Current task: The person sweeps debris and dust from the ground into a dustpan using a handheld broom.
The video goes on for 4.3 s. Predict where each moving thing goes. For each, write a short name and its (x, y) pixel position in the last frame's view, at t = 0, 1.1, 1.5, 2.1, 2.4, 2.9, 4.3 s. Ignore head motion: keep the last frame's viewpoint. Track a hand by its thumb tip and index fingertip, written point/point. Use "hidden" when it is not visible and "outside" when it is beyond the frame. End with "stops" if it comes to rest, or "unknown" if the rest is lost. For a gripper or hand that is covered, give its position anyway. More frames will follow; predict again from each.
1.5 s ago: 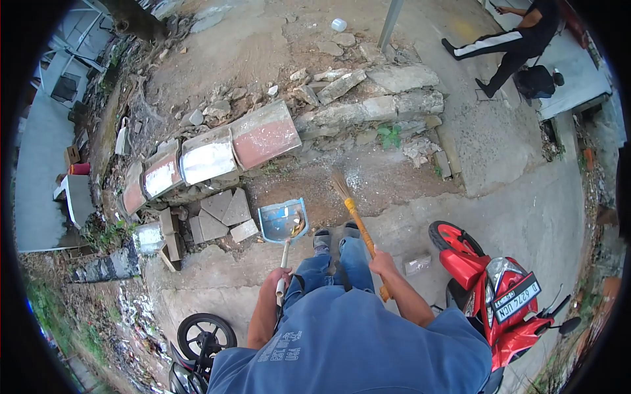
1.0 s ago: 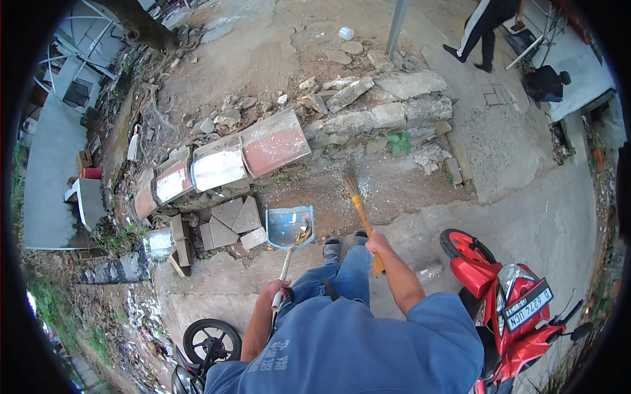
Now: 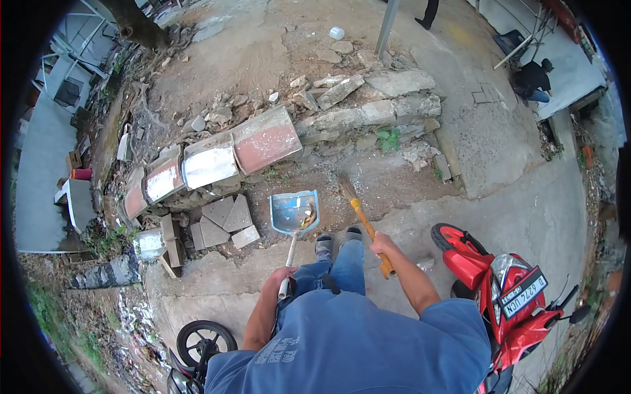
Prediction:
stick broom with orange handle: (367, 224) (349, 214) (354, 223) (338, 214) (351, 218) (361, 216) (367, 221)
right hand: (374, 248)/(377, 240) (363, 238)/(364, 229) (363, 246)/(364, 241) (347, 236)/(349, 234) (356, 242)/(358, 244) (366, 245)/(371, 231) (382, 238)/(380, 232)

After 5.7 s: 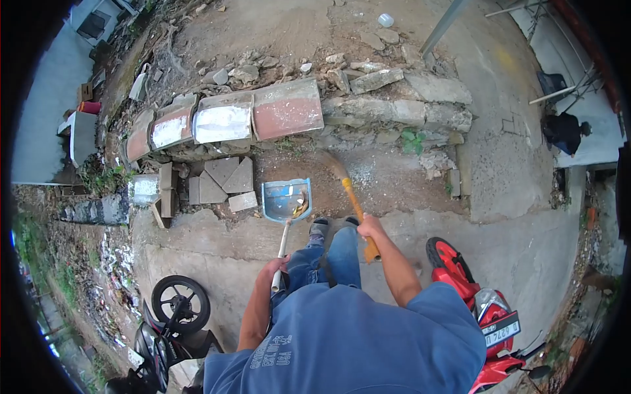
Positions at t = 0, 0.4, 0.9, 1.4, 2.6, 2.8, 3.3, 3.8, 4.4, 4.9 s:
blue dustpan with white handle: (287, 201) (290, 210) (298, 204) (295, 209) (301, 204) (301, 206) (302, 203) (304, 197) (309, 179) (310, 173)
stick broom with orange handle: (355, 203) (359, 229) (352, 215) (356, 218) (355, 213) (360, 223) (360, 209) (374, 228) (395, 222) (392, 223)
left hand: (289, 257)/(286, 260) (290, 259)/(285, 262) (291, 264)/(284, 269) (290, 261)/(283, 266) (292, 260)/(284, 265) (293, 258)/(285, 263) (293, 258)/(285, 262) (297, 247)/(292, 252) (298, 201)/(300, 205) (294, 181)/(294, 182)
right hand: (364, 230)/(365, 216) (365, 258)/(370, 244) (352, 238)/(354, 231) (358, 244)/(359, 235) (357, 234)/(357, 232) (362, 243)/(363, 241) (362, 223)/(362, 226) (374, 259)/(375, 263) (392, 258)/(401, 257) (393, 251)/(394, 255)

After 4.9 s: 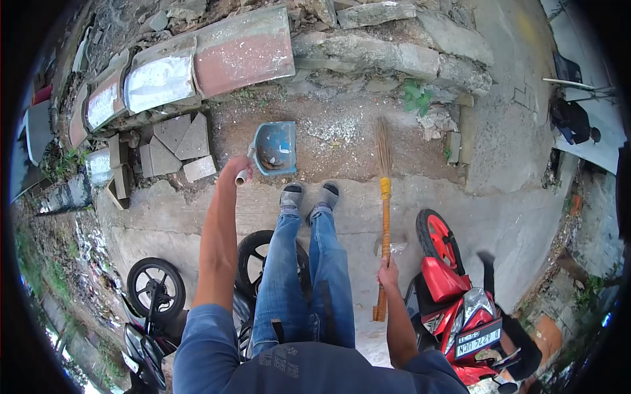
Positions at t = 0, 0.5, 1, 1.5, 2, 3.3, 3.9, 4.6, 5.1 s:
blue dustpan with white handle: (273, 150) (275, 148) (279, 152) (298, 146) (302, 147) (295, 142) (289, 147) stops
stick broom with orange handle: (385, 219) (381, 219) (393, 221) (396, 221) (398, 219) (362, 227) (364, 228) (338, 228) (382, 235)
left hand: (250, 163)/(250, 165) (258, 158)/(258, 161) (257, 160)/(258, 162) (263, 166)/(261, 168) (270, 163)/(270, 164) (288, 151)/(292, 153) (274, 156)/(276, 158) (276, 153)/(278, 157) (271, 155)/(274, 158)
right hand: (384, 258)/(384, 261) (375, 263)/(382, 265) (391, 272)/(398, 268) (394, 271)/(400, 269) (398, 271)/(406, 267) (373, 284)/(382, 276) (391, 298)/(398, 287) (365, 283)/(370, 275) (388, 299)/(397, 292)

